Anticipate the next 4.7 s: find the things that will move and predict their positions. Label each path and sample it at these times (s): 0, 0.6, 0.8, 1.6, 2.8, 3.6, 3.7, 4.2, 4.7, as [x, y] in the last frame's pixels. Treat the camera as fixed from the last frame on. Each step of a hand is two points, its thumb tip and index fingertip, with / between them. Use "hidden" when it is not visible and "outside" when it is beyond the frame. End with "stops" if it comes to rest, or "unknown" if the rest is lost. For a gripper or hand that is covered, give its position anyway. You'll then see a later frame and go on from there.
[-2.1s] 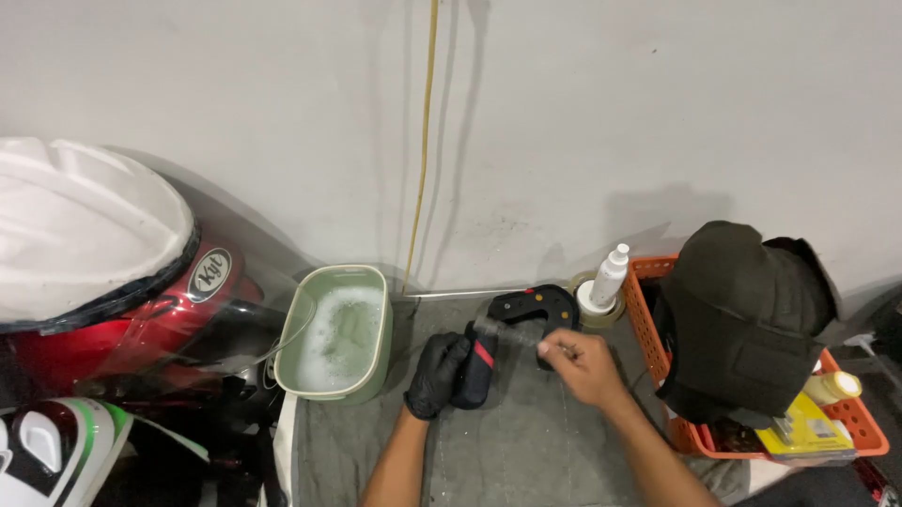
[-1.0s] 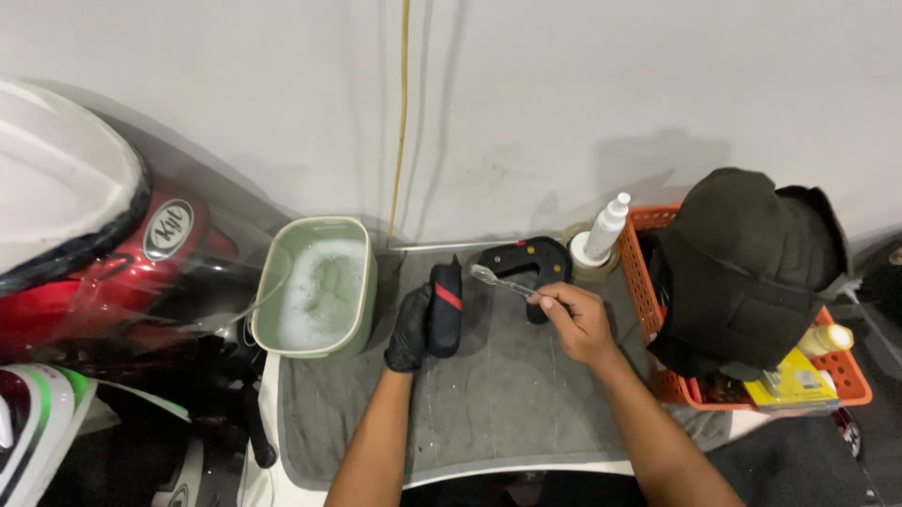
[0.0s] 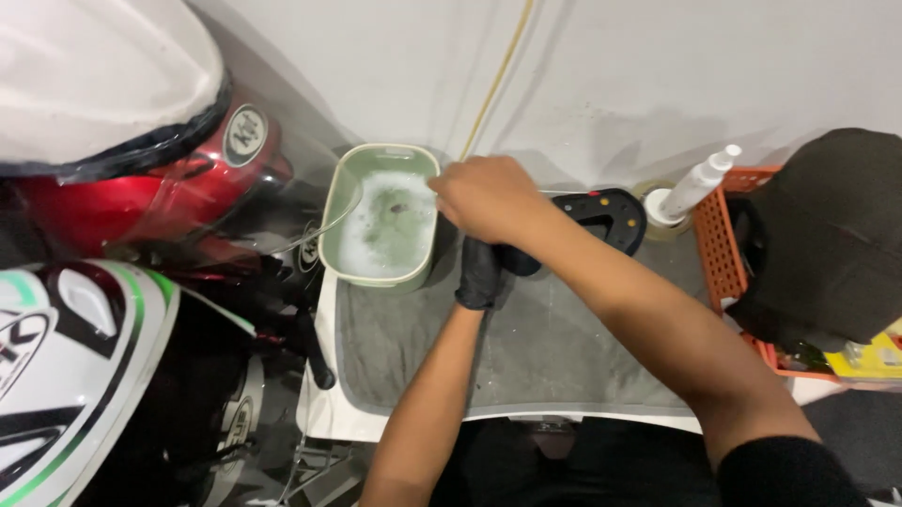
black helmet cheek pad with red stripe: [519, 253] [523, 236] [512, 236] [511, 260] [506, 266] [519, 269] [517, 270] [512, 263] [512, 260]
clear toothbrush: [426, 206] [436, 173] [507, 143] [586, 248] [579, 254] [587, 247] [585, 257] [584, 244] [570, 271]
left hand: [459, 222]/[481, 225] [504, 214]/[507, 239] [484, 220]/[502, 241] [501, 234]/[512, 254] [491, 242]/[507, 245] [512, 241]/[511, 260] [512, 243]/[512, 259] [502, 233]/[503, 250] [500, 232]/[504, 252]
right hand: [445, 207]/[447, 199] [450, 158]/[447, 177] [541, 135]/[529, 155] [604, 253]/[592, 243] [593, 263]/[585, 251] [605, 260]/[599, 248] [600, 267]/[594, 260] [606, 258]/[602, 244] [589, 279]/[585, 271]

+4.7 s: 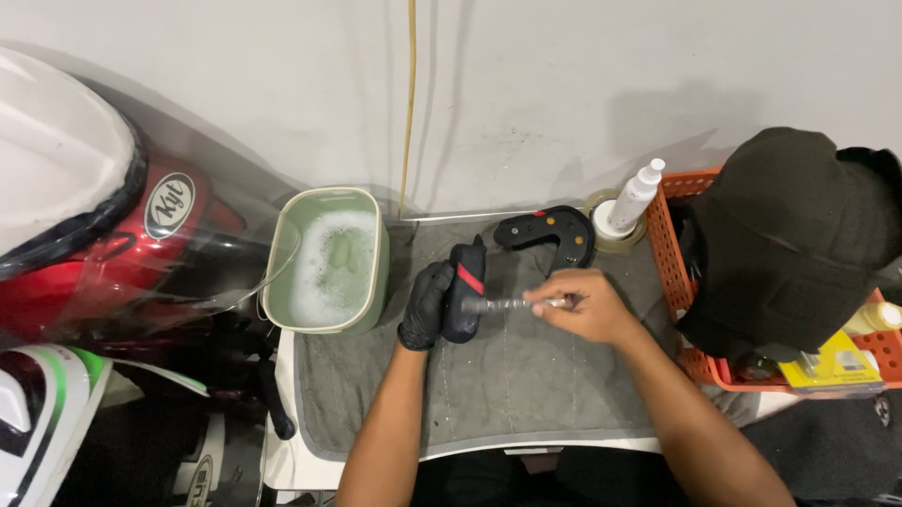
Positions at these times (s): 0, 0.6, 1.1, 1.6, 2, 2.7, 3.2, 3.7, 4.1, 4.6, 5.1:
clear toothbrush: [513, 303] [512, 312] [522, 264] [512, 303] [513, 311] [514, 301] [518, 311] [527, 258] [531, 276] [522, 299] [518, 290]
left hand: [449, 266]/[457, 284] [439, 277]/[442, 257] [449, 267]/[475, 267] [453, 271]/[476, 274] [451, 265]/[470, 275] [463, 263]/[482, 287] [461, 263]/[465, 292] [461, 270]/[466, 294] [455, 267]/[464, 294] stops
right hand: [532, 309]/[527, 302] [530, 317]/[524, 304] [542, 279]/[535, 263] [529, 312]/[525, 304] [535, 314]/[529, 307] [538, 306]/[528, 298] [542, 311]/[534, 309] [558, 270]/[546, 267] [556, 278]/[548, 275] [547, 297]/[544, 296] [544, 290]/[539, 288]

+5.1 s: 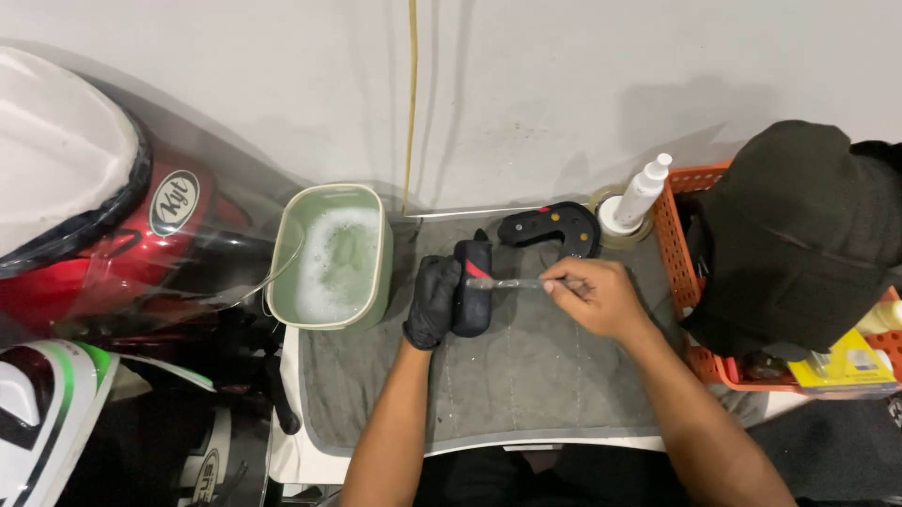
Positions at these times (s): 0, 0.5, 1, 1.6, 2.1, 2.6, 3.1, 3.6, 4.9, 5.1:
clear toothbrush: [521, 284] [525, 308] [527, 295] [538, 264] [526, 267] [533, 256] [533, 261] [519, 303] [536, 279] [550, 264]
left hand: [451, 262]/[462, 288] [470, 265]/[471, 292] [457, 258]/[463, 288] [456, 253]/[464, 283] [451, 249]/[468, 274] [463, 254]/[475, 283] [467, 258]/[475, 288] [452, 260]/[471, 269] [466, 262]/[473, 287] [463, 259]/[475, 290]
right hand: [548, 285]/[543, 282] [549, 303]/[550, 305] [545, 290]/[543, 292] [559, 263]/[555, 269] [546, 265]/[548, 275] [554, 257]/[556, 270] [557, 261]/[559, 281] [543, 297]/[553, 316] [558, 278]/[564, 294] [566, 265]/[569, 280]

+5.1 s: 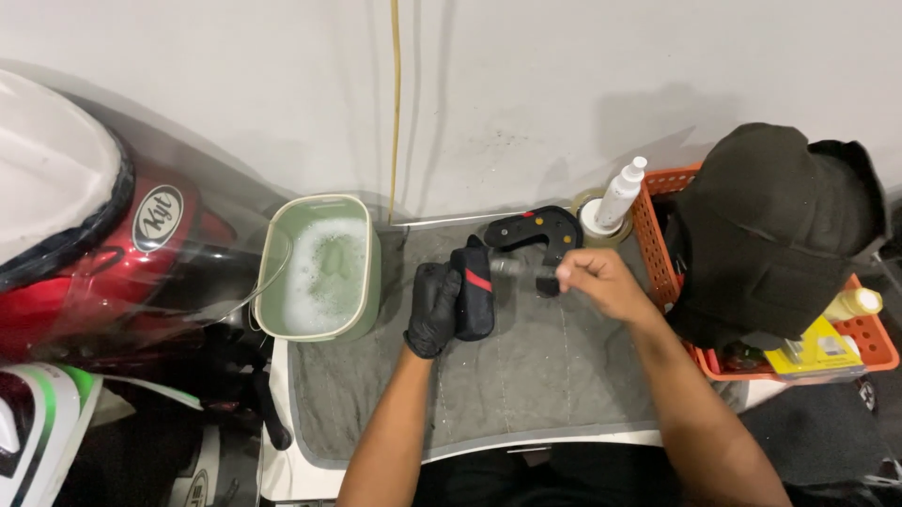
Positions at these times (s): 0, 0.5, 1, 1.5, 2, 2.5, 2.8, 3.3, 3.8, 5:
clear toothbrush: [538, 269] [514, 286] [511, 314] [514, 296] [515, 271] [513, 320] [509, 311] [509, 310] [531, 253] [544, 234]
right hand: [554, 269]/[558, 285] [537, 283]/[547, 298] [527, 308]/[542, 315] [531, 295]/[544, 304] [537, 272]/[549, 293] [528, 311]/[548, 323] [529, 307]/[546, 317] [526, 306]/[542, 313] [556, 259]/[559, 277] [565, 243]/[560, 262]

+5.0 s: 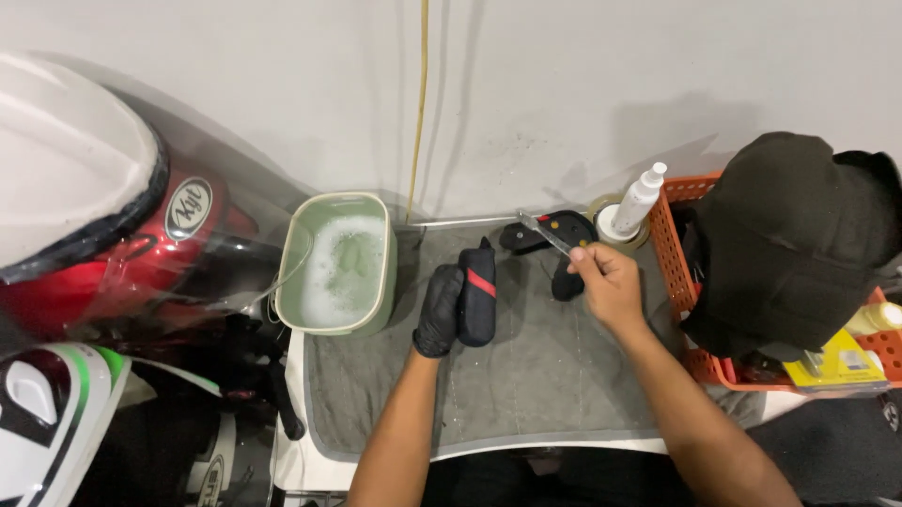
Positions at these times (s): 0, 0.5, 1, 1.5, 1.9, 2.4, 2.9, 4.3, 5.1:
clear toothbrush: [554, 239] [534, 254] [523, 303] [519, 309] [518, 291] [523, 290] [524, 290] [528, 298] [524, 287]
right hand: [575, 250]/[570, 268] [561, 263]/[562, 284] [541, 300]/[558, 315] [540, 304]/[559, 319] [541, 288]/[561, 306] [543, 289]/[563, 310] [544, 287]/[564, 307] [544, 293]/[561, 310] [540, 287]/[542, 300]

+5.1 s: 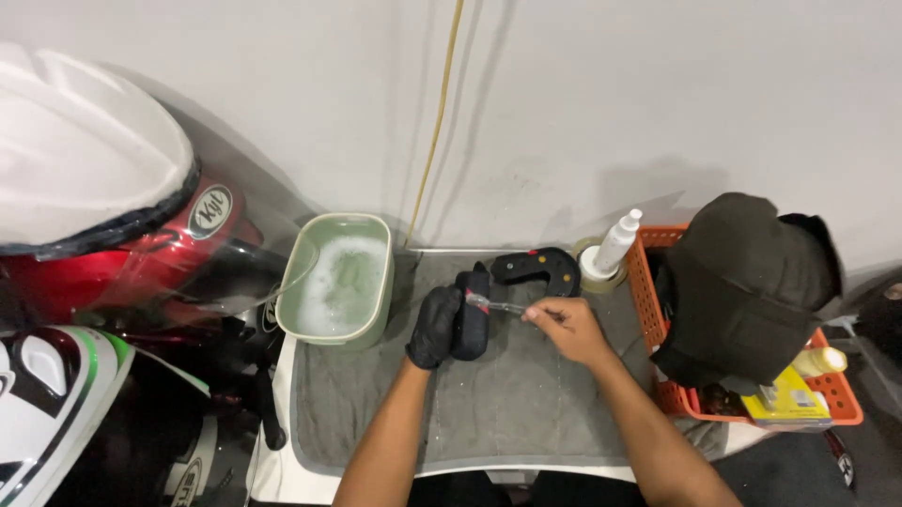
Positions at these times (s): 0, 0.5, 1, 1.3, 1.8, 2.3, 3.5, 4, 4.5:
clear toothbrush: [512, 307] [510, 308] [512, 313] [513, 307] [508, 325] [514, 308] [502, 327] [505, 336] [520, 308]
right hand: [527, 307]/[528, 320] [528, 308]/[532, 322] [528, 314]/[527, 318] [532, 306]/[529, 312] [524, 322]/[524, 329] [534, 310]/[533, 318] [521, 325]/[524, 335] [523, 334]/[527, 341] [538, 307]/[540, 318]

